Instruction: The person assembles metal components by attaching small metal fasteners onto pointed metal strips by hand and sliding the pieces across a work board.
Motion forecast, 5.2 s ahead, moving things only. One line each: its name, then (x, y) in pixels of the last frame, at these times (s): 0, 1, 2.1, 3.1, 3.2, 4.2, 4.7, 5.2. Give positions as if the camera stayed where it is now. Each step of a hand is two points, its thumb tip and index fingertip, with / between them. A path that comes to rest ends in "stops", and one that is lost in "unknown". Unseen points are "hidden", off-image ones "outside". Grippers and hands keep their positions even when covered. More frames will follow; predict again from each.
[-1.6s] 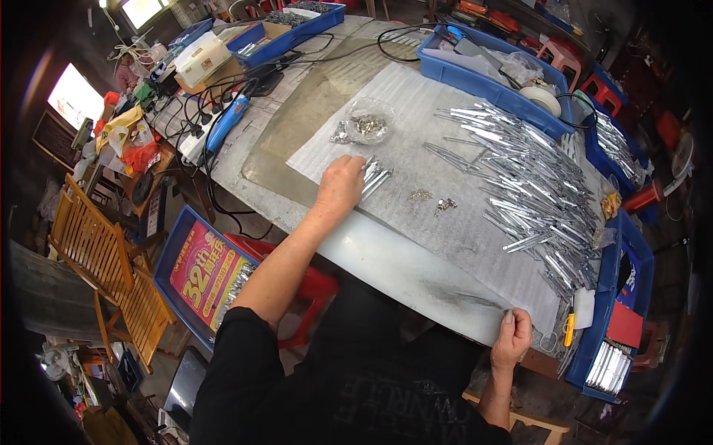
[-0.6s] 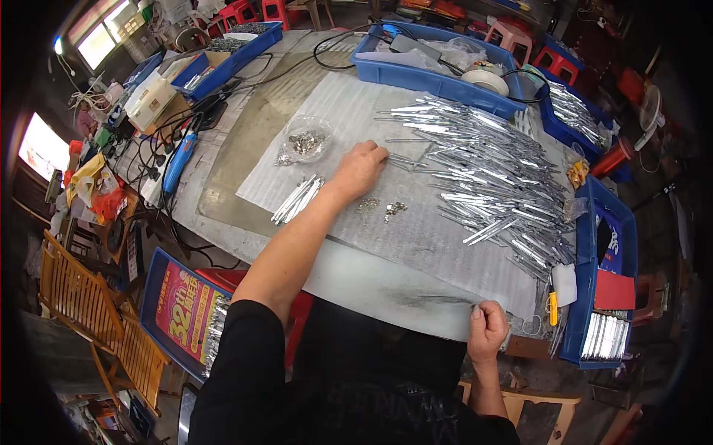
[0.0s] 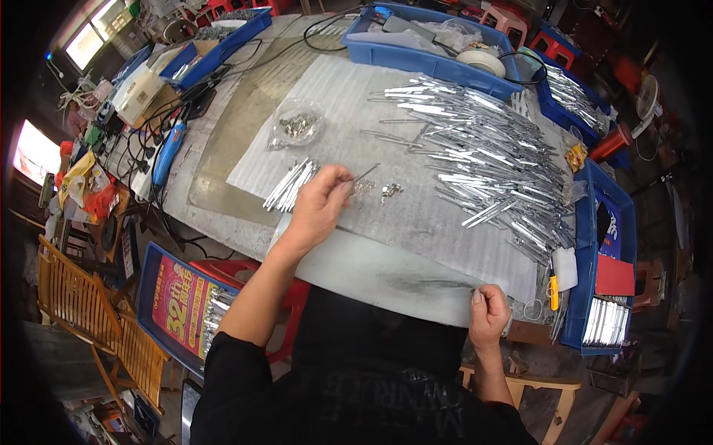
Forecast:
pointed metal strip: (363, 175) (336, 208) (336, 208) (367, 224) (367, 224) (371, 225) stops
left hand: (348, 183)/(351, 180) (332, 219)/(336, 213) (333, 219)/(335, 212) (365, 231)/(365, 223) (366, 232)/(366, 224) (372, 232)/(369, 225) (373, 235)/(372, 229) (375, 234)/(377, 229)
right hand: (477, 292)/(478, 293) (380, 211)/(373, 204) (383, 199)/(385, 200) (379, 228)/(381, 227) (380, 228)/(381, 227) (382, 224)/(385, 222) stops

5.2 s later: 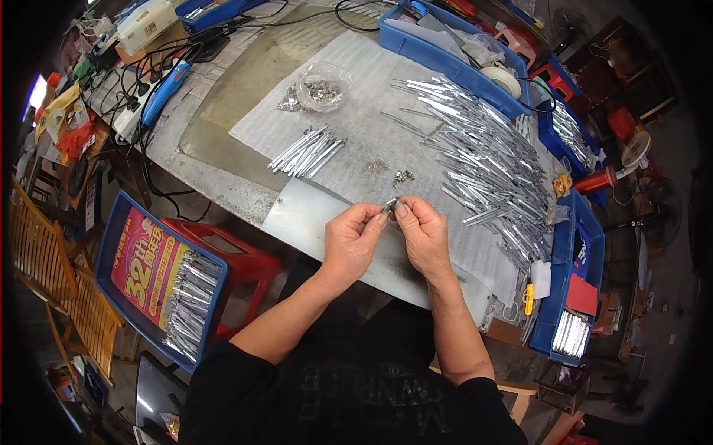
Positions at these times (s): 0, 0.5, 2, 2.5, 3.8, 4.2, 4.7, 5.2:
pointed metal strip: (387, 207) (388, 207) (382, 207) (381, 207) (386, 206) (387, 204) (405, 213) (406, 213)
left hand: (385, 216)/(387, 211) (386, 217)/(388, 214) (375, 216)/(375, 214) (375, 216)/(375, 214) (382, 218)/(385, 207) (380, 217)/(386, 201) (397, 221)/(404, 205) (397, 221)/(404, 205)
right hand: (397, 206)/(393, 206) (400, 202)/(397, 207) (417, 185)/(417, 180) (419, 183)/(420, 180) (419, 179)/(418, 177) (417, 187)/(416, 190) (416, 213)/(411, 212) (417, 211)/(403, 214)

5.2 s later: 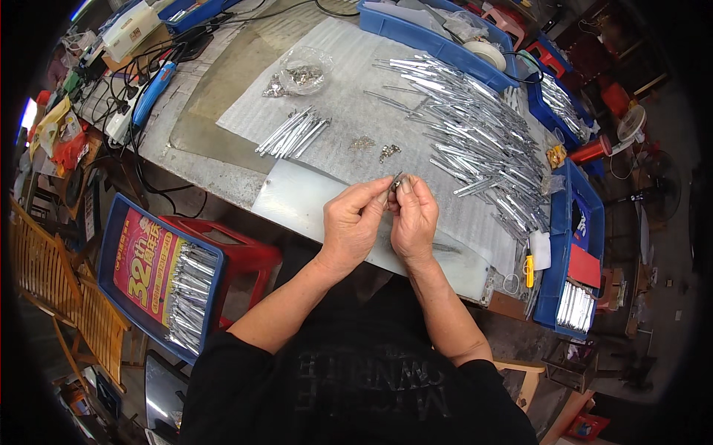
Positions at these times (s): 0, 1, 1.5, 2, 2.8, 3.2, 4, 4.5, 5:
pointed metal strip: (393, 185) (399, 182) (397, 184) (397, 188) (398, 192) (404, 202) (426, 221) (403, 246) (411, 242)
left hand: (385, 193)/(391, 176) (391, 192)/(397, 175) (394, 194)/(399, 177) (392, 196)/(398, 180) (392, 201)/(399, 187) (397, 211)/(401, 195) (413, 227)/(424, 217) (384, 258)/(406, 245) (389, 255)/(411, 241)
right hand: (404, 182)/(391, 187) (415, 169)/(397, 182) (415, 169)/(410, 176) (413, 173)/(409, 177) (406, 191)/(410, 191) (408, 200)/(410, 203) (436, 220)/(434, 222) (466, 259)/(462, 262) (473, 260)/(465, 261)

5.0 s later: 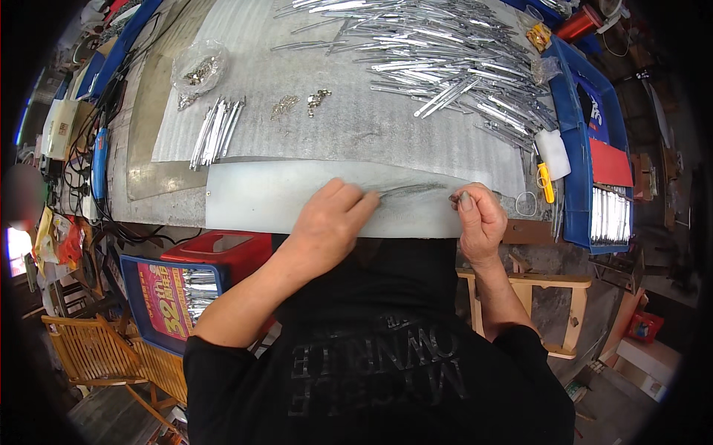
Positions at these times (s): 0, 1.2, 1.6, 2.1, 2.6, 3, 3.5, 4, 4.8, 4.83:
pointed metal strip: (379, 195) hidden (219, 114) (222, 109) (220, 109) hidden hidden hidden hidden hidden
pointed metal strip: (299, 47) (299, 47) (299, 47) (299, 47) (299, 47) (299, 47) (312, 52) (381, 189) (282, 179) (282, 181)
left hand: (359, 218)/(377, 194) (378, 172)/(387, 157) (221, 122)/(217, 113) (224, 117)/(221, 112) (225, 117)/(216, 106) (278, 66)/(275, 52) (300, 60)/(297, 54) (348, 202)/(347, 197) (289, 189)/(290, 180) (288, 189)/(289, 180)
right hand: (464, 193)/(457, 196) (477, 192)/(467, 195) (473, 189)/(464, 193) (471, 190)/(463, 193) (469, 192)/(462, 194) (463, 193)/(459, 196) (458, 193)/(456, 198) (433, 186)/(429, 180) (317, 127)/(316, 122) (315, 126)/(314, 121)

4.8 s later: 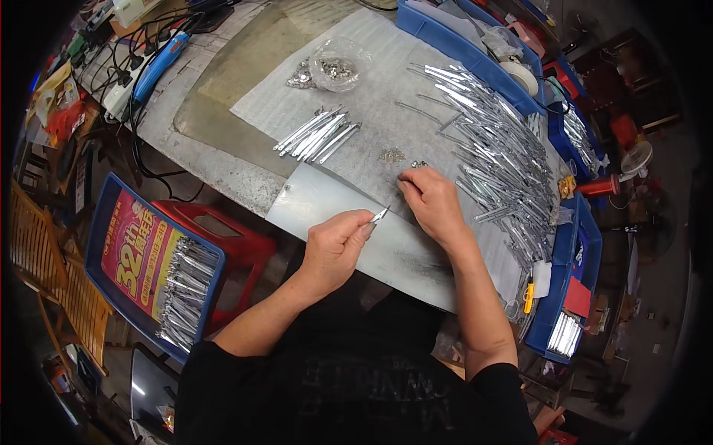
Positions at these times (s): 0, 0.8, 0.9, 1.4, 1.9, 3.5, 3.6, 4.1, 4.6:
pointed metal strip: (379, 216) (380, 211) (379, 214) (380, 214) hidden (395, 191) (398, 189) (405, 192) (409, 194)
right hand: (406, 182)/(405, 177) (393, 184)/(394, 179) (391, 185)/(392, 181) (402, 181)/(404, 177) (401, 186)/(403, 182) (415, 198)/(415, 201) stops

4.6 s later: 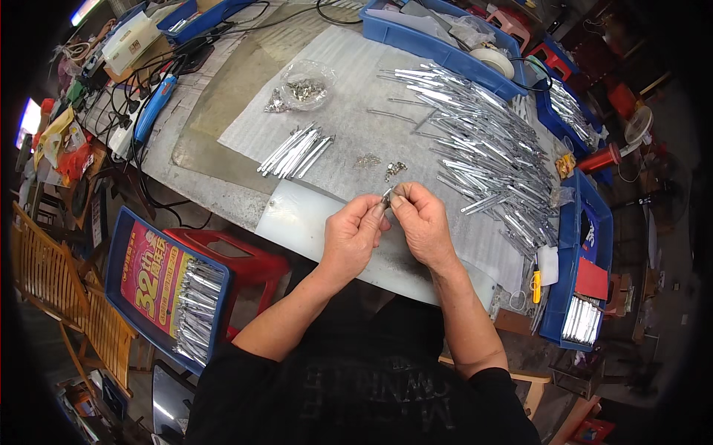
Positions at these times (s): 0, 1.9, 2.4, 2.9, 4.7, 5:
pointed metal strip: (385, 198) (369, 200) (370, 204) hidden (374, 203) (373, 203)
left hand: (381, 206)/(389, 203) (365, 208)/(374, 209) (365, 211)/(374, 212) unknown
right hand: (395, 196)/(391, 203) (423, 175)/(422, 170) (409, 182)/(401, 172) (424, 185)/(421, 176) (397, 161)/(398, 162) (418, 179)/(418, 181)

